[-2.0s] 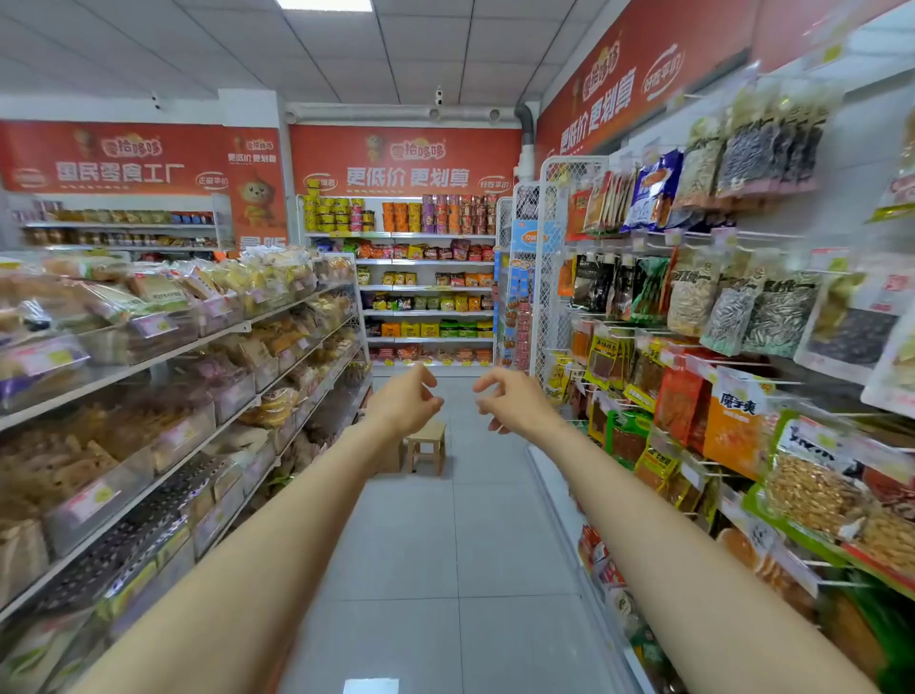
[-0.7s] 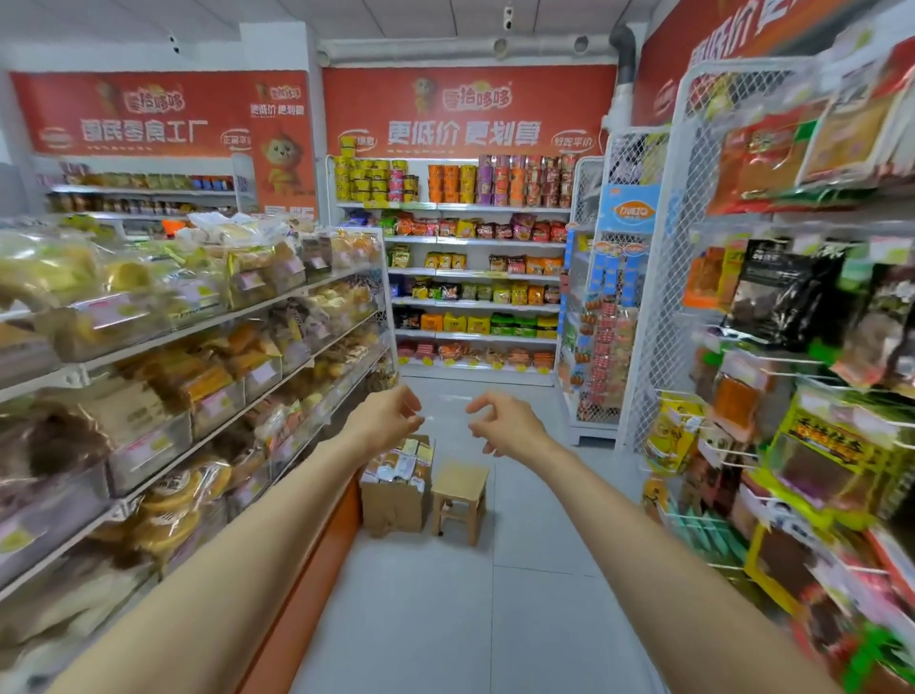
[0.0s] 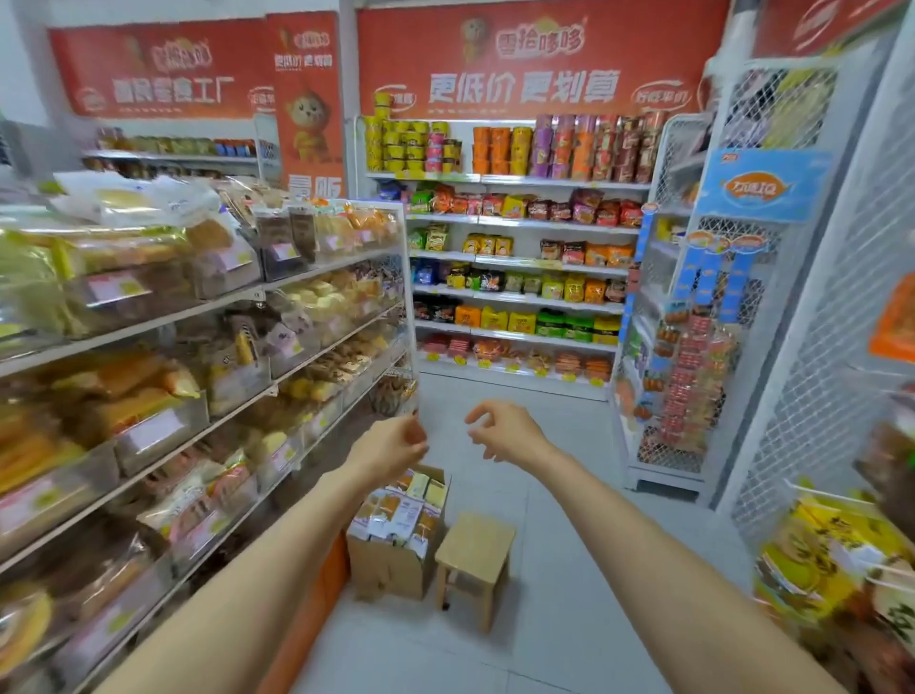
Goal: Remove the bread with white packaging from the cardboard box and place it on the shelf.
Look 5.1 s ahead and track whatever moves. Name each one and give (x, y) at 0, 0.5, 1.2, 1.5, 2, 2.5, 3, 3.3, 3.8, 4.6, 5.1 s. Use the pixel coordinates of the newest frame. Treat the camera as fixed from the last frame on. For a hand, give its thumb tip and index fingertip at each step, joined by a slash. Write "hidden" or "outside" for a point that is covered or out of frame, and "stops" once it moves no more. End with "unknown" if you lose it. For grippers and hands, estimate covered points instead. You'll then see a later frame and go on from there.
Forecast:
left hand: (426, 441)/(422, 440) (423, 369)/(421, 368) (429, 337)/(426, 339) (433, 329)/(429, 331) (409, 331)/(405, 333) (356, 346)/(353, 347) (344, 368)/(343, 370) (362, 389)/(362, 387) (367, 438)/(367, 440) (343, 447)/(341, 447) (375, 468)/(375, 468)
right hand: (473, 428)/(467, 423) (454, 364)/(452, 363) (446, 329)/(443, 327) (444, 323)/(441, 323) (417, 323)/(415, 324) (369, 338)/(367, 337) (353, 358)/(352, 357) (363, 381)/(360, 383) (374, 434)/(372, 433) (351, 441)/(347, 443) (376, 454)/(374, 455)

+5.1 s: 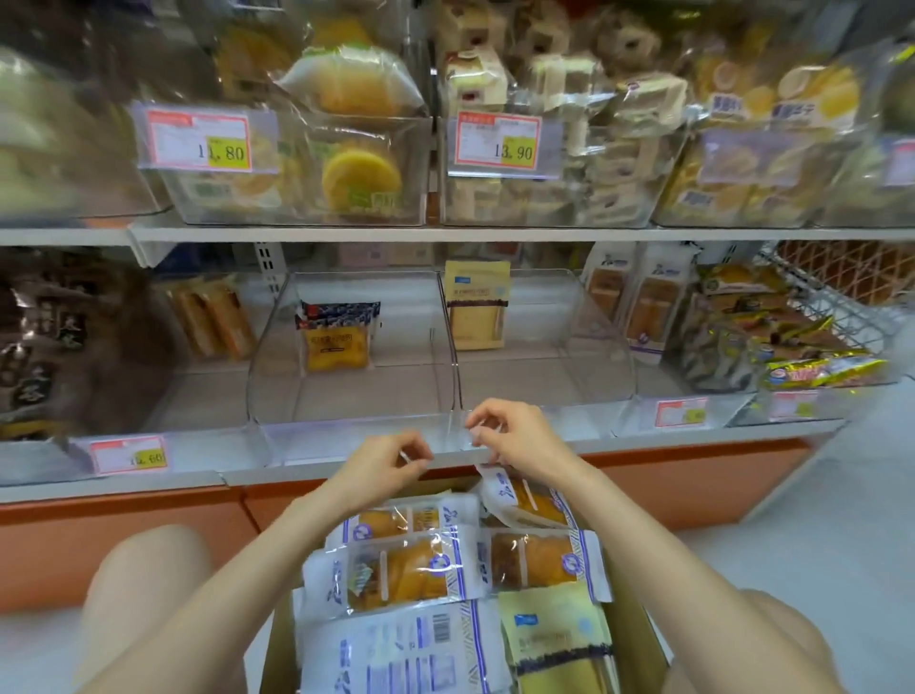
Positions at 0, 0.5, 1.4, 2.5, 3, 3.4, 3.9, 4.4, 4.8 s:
white bread packet: (528, 499) (528, 499) (519, 485) (521, 528) (552, 544) (550, 552) (566, 552) (581, 556) (591, 564)
white bread packet: (397, 571) (397, 571) (397, 571) (403, 570) (439, 562) (424, 571) (443, 536) (459, 536) (462, 547)
left hand: (430, 460)/(434, 458) (438, 514)/(442, 511) (487, 478)/(480, 482) (421, 545)/(381, 500) (457, 566)/(445, 504) (417, 546)/(363, 522) (460, 557)/(400, 514) (458, 546)/(425, 505) (480, 549)/(440, 512)
right hand: (473, 429)/(463, 426) (511, 501)/(502, 501) (530, 532)/(537, 455) (531, 542)/(536, 486) (559, 549)/(562, 503) (552, 552)/(551, 506) (567, 553)/(567, 505) (583, 556)/(591, 511) (593, 564)/(602, 516)

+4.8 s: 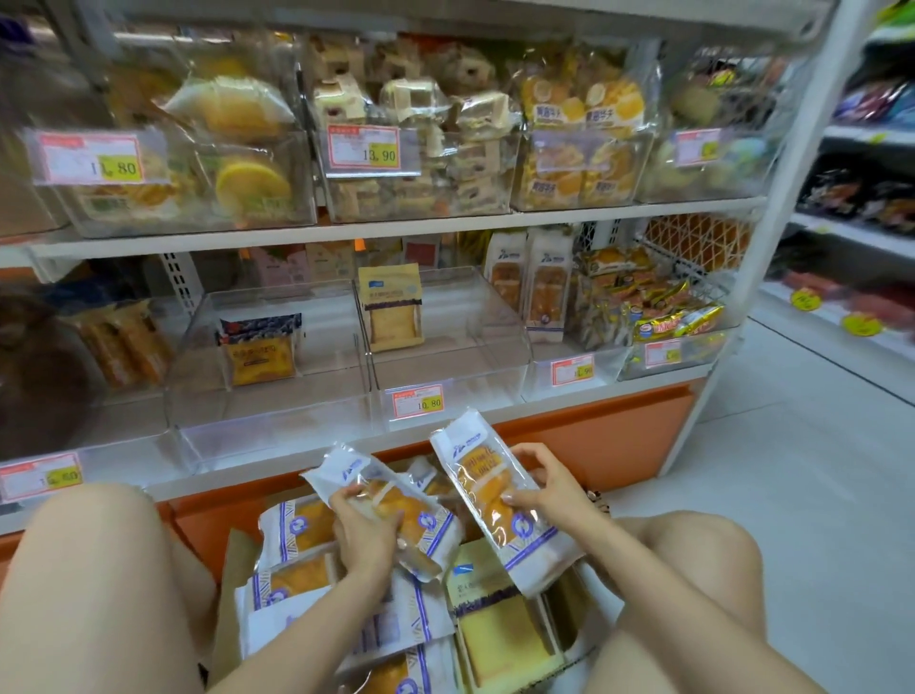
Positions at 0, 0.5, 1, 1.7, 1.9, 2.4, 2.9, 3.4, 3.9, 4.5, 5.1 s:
white bread packet: (502, 501) (598, 359) (597, 304) (553, 298) (549, 296) (549, 296) (558, 290) (556, 280) (553, 291) stops
white bread packet: (389, 509) (522, 354) (524, 280) (511, 295) (511, 296) (513, 297) (509, 295) (513, 283) stops
white bread packet: (466, 509) (466, 509) (466, 509) (466, 509) (466, 509) (466, 509) (466, 509) (466, 509) (466, 509) (462, 519) (460, 484)
white bread packet: (303, 525) (303, 525) (303, 525) (303, 525) (303, 525) (303, 525) (303, 525) (303, 525) (303, 525) (347, 498) (348, 506)
left hand: (406, 510)/(366, 482) (518, 358)/(506, 314) (529, 272)/(497, 244) (509, 292)/(507, 269) (502, 287)/(502, 269) (515, 285)/(523, 271) (514, 287)/(517, 274) (516, 293)/(517, 276) (410, 455)/(413, 436) (356, 519)/(363, 502) (352, 514)/(345, 494)
right hand: (501, 498)/(506, 457) (598, 359)/(620, 327) (597, 301)/(615, 276) (552, 295)/(567, 273) (554, 302)/(562, 287) (548, 312)/(544, 292) (547, 329)/(538, 291) (546, 312)/(542, 278) (458, 451)/(446, 424) (468, 532)/(443, 489) (474, 495)/(450, 452)

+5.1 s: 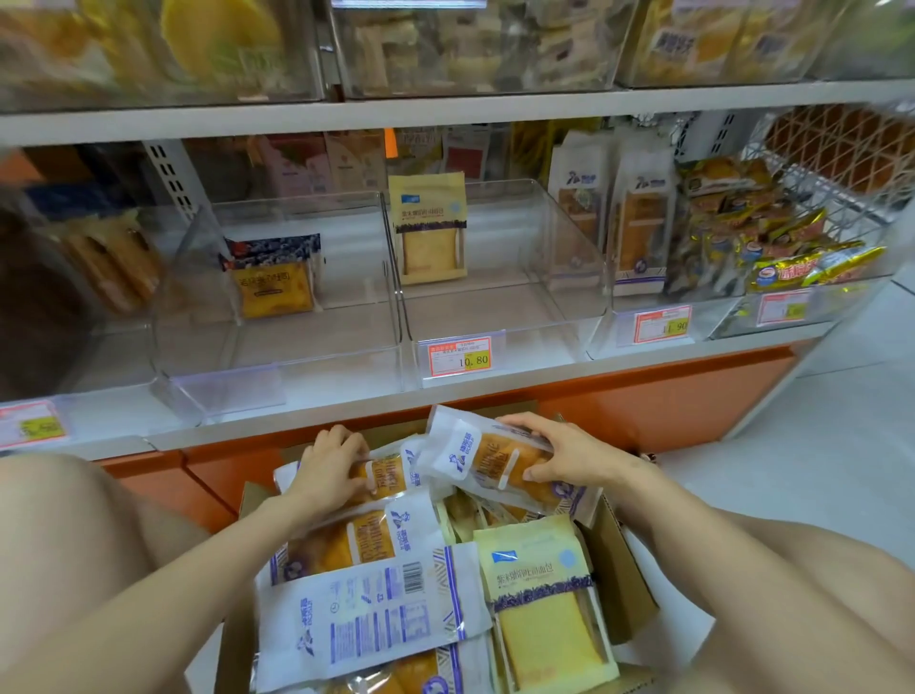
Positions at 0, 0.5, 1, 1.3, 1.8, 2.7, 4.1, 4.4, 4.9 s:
white bread packet: (508, 465) (516, 467) (550, 425) (621, 407) (729, 323) (690, 211) (650, 204) (654, 204) (657, 209)
white bread packet: (372, 475) (371, 479) (399, 439) (477, 438) (599, 331) (627, 193) (624, 244) (618, 242) (612, 232)
left hand: (377, 477)/(370, 453) (374, 485)/(367, 443) (427, 453)/(401, 404) (508, 414)/(471, 353) (620, 303)/(581, 253) (630, 191)/(581, 144) (580, 204)/(567, 170) (591, 224)/(587, 187) (589, 251)/(582, 223)
right hand: (523, 473)/(495, 419) (529, 473)/(506, 416) (547, 443)/(547, 376) (610, 404)/(631, 344) (720, 314)/(749, 277) (688, 191)/(719, 168) (614, 273)/(626, 261) (601, 278)/(614, 245) (629, 260)/(648, 224)

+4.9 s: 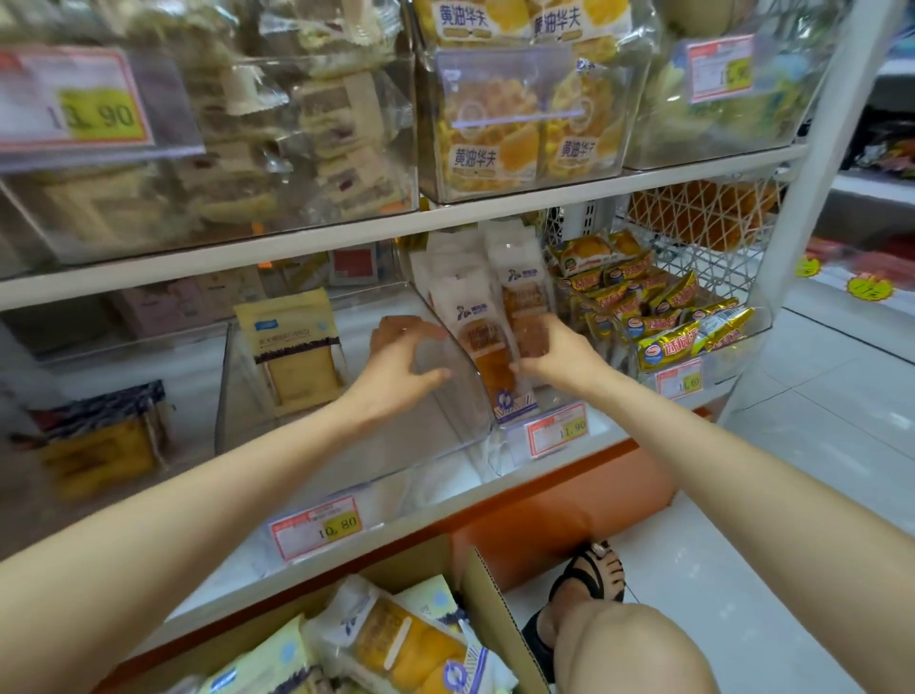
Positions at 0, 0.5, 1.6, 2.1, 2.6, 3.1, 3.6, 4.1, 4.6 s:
white bread packet: (407, 647) (407, 647) (381, 683) (401, 606) (586, 479) (618, 338) (575, 315) (560, 341) (548, 321)
white bread packet: outside outside outside outside (425, 539) (496, 367) (507, 320) (514, 304) (510, 359)
left hand: (457, 366)/(448, 333) (330, 642)/(336, 622) outside outside/(255, 668) (454, 497)/(429, 458) (519, 332)/(470, 307) (514, 279)/(461, 253) (520, 264)/(484, 234) (497, 344)/(487, 303)
right hand: (509, 363)/(523, 318) (404, 593)/(390, 551) outside/(383, 638) (414, 624)/(428, 568) (576, 462)/(609, 431) (605, 319)/(636, 290) (557, 289)/(587, 258) (545, 298)/(555, 289) (562, 354)/(561, 311)

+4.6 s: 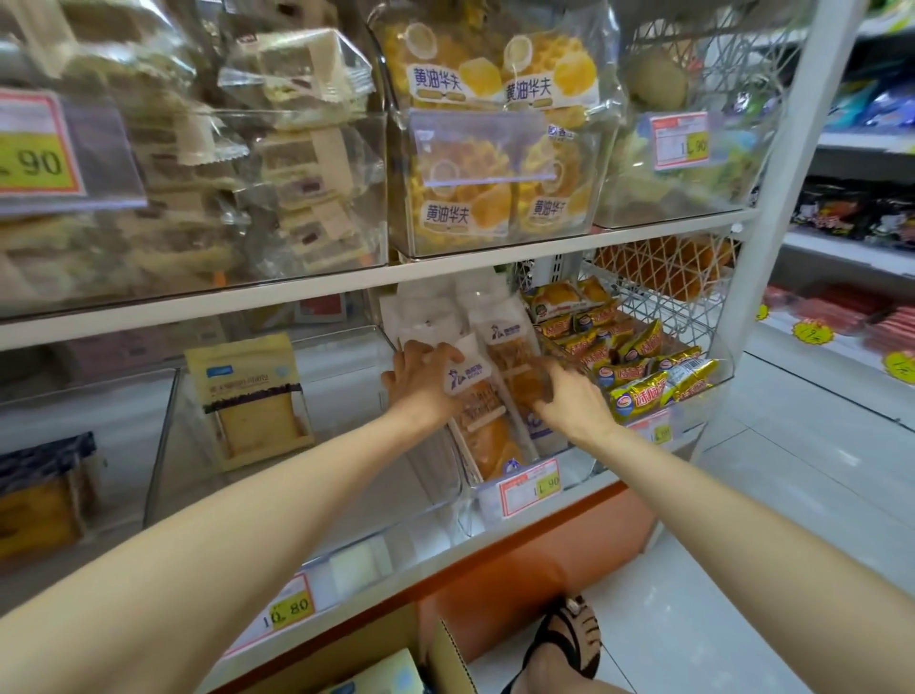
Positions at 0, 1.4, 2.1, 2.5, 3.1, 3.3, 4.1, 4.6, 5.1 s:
left hand: (469, 394)/(459, 351) outside outside outside outside outside outside outside outside
right hand: (535, 404)/(534, 359) outside/(354, 685) outside outside outside outside outside outside outside/(430, 672)

